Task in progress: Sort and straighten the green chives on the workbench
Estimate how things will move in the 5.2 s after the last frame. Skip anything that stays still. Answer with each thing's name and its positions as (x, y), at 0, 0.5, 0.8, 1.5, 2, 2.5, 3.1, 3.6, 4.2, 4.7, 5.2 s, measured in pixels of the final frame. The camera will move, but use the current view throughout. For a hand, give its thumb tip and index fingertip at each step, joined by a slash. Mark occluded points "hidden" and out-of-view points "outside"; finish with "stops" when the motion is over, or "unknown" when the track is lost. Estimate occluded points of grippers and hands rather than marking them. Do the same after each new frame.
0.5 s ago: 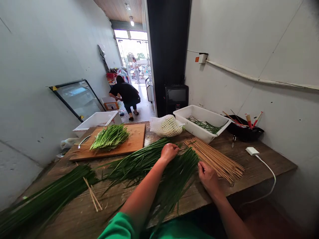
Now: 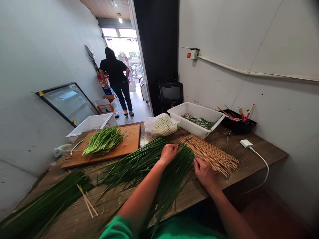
left hand: (177, 147)/(179, 152) (179, 146)/(181, 145) (181, 147)/(183, 145) (180, 146)/(181, 145) (181, 147)/(184, 145) (169, 145)/(170, 145) (167, 148)/(168, 149) (171, 145)/(172, 145) (173, 145)/(174, 145) (179, 147)/(182, 144) (179, 146)/(182, 144)

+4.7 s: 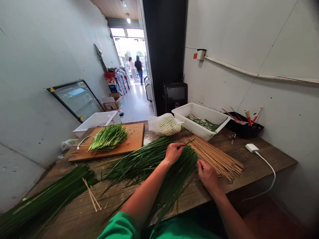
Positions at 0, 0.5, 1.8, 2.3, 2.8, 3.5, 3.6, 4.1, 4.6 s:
left hand: (182, 147)/(185, 145) (183, 147)/(185, 145) (183, 150)/(188, 148) (176, 151)/(176, 150) (178, 145)/(179, 146) (184, 146)/(187, 145) stops

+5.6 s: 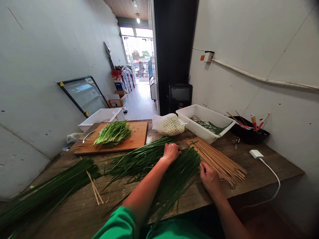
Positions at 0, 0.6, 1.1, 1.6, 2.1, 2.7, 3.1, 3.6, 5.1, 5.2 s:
left hand: (180, 152)/(180, 151) (183, 145)/(185, 144) (186, 147)/(188, 148) (186, 146)/(188, 148) (186, 146)/(188, 148) (182, 146)/(184, 146) (181, 150)/(181, 151) (182, 148)/(186, 146) (186, 148)/(188, 146) (186, 147)/(188, 146)

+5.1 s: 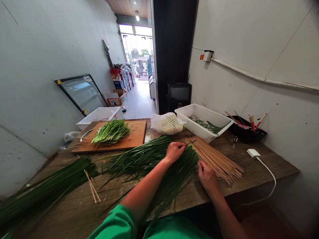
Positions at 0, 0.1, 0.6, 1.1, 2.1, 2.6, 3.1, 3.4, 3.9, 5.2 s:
left hand: (184, 146)/(186, 145) (184, 146)/(186, 145) (186, 149)/(190, 148) (178, 153)/(177, 152) (177, 143)/(178, 145) (177, 146)/(178, 145) (179, 143)/(182, 141) (181, 144)/(182, 144) (184, 147)/(185, 145) (185, 146)/(186, 144)

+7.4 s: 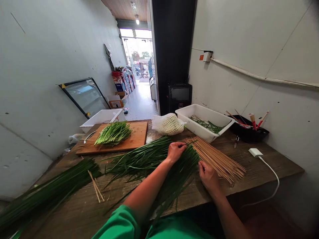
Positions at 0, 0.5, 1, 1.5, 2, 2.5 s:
left hand: (186, 146)/(187, 145) (186, 146)/(187, 146) (184, 145)/(185, 144) (186, 147)/(188, 145) (187, 148)/(191, 147) (193, 145)/(193, 149)
right hand: (199, 163)/(197, 163) (199, 163)/(196, 164) (200, 162)/(197, 163) (200, 162)/(197, 163) (200, 162)/(197, 164) (202, 164)/(200, 170)

